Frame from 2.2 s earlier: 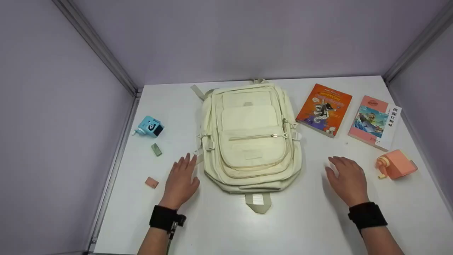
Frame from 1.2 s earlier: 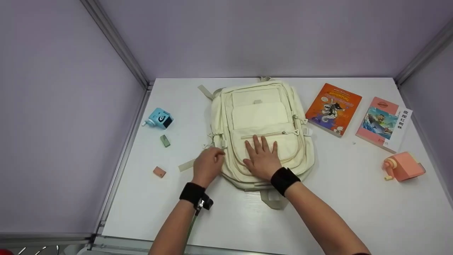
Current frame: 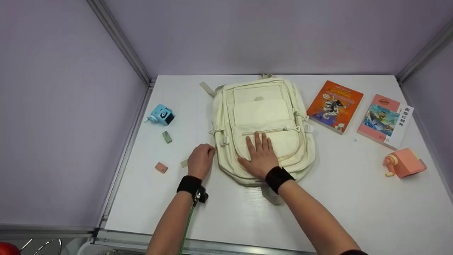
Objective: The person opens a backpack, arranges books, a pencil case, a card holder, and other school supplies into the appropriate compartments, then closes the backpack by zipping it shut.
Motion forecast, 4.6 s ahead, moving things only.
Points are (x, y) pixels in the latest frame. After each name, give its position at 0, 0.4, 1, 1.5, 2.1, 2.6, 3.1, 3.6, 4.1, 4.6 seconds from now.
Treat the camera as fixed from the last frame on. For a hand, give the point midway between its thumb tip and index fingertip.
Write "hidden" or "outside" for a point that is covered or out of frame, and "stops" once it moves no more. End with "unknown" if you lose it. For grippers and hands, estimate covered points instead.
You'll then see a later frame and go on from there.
left hand: (216, 149) (216, 155) (216, 151) (216, 157) (218, 166) (218, 165) (218, 167) (219, 168) (223, 172) (223, 171)
right hand: (244, 147) (243, 147) (227, 155) (227, 155) (227, 155) (229, 159) unknown

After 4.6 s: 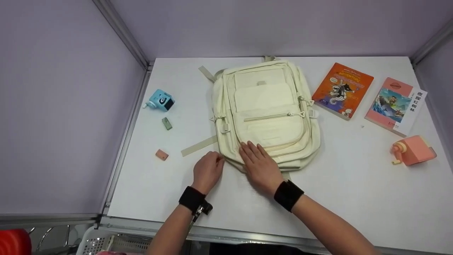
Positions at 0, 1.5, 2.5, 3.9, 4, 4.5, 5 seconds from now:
left hand: (225, 159) (229, 161) (234, 160) (243, 163) (243, 163) (244, 165) (251, 163)
right hand: (242, 156) (241, 156) (248, 155) (256, 157) (259, 156) (268, 158) (267, 155)

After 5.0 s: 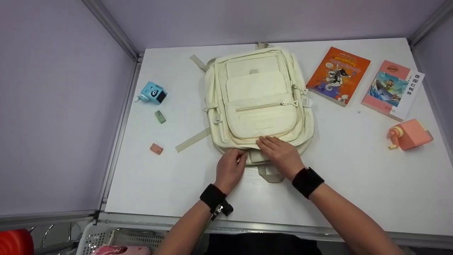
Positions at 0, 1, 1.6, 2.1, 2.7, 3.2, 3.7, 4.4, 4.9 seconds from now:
left hand: (247, 154) (253, 151) (254, 149) (258, 152) (260, 150) (251, 140) (250, 142) (269, 144) (284, 142)
right hand: (262, 144) (280, 139) (269, 140) (266, 143) (264, 149) (268, 148) (286, 147) (296, 145) (296, 145)

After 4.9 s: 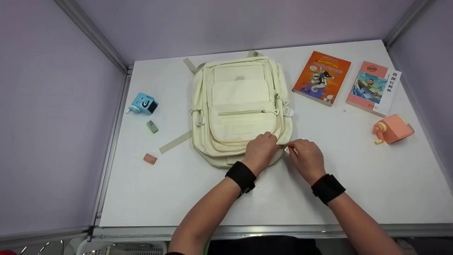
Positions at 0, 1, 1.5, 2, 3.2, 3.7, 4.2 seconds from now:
left hand: (276, 144) (272, 141) (271, 142) (270, 145) (225, 148) (227, 146) (230, 142)
right hand: (287, 145) (292, 137) (295, 126) (293, 107) (279, 136) (277, 130) (297, 105)

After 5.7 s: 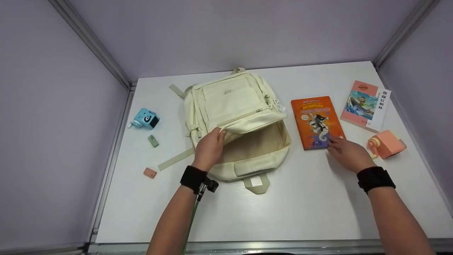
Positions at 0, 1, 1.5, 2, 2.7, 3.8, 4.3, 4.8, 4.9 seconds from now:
orange book: (318, 123) (319, 125) (320, 125) (320, 122) (325, 147) (252, 139) stops
left hand: (224, 135) (227, 137) (227, 137) (227, 135) (230, 130) stops
right hand: (325, 145) (334, 137) (335, 137) (337, 128) (349, 145) (263, 122) (262, 120) (268, 125) (269, 126)

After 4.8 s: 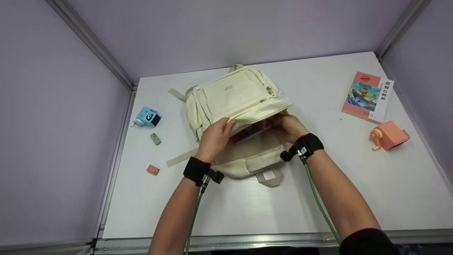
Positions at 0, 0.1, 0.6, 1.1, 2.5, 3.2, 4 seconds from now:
pink and white book: (367, 97) (367, 97) (367, 97) (369, 96) (341, 104) (329, 111) (328, 113)
right hand: (268, 119) (270, 120) (313, 115) (334, 111) (317, 122) (310, 133) (310, 138)

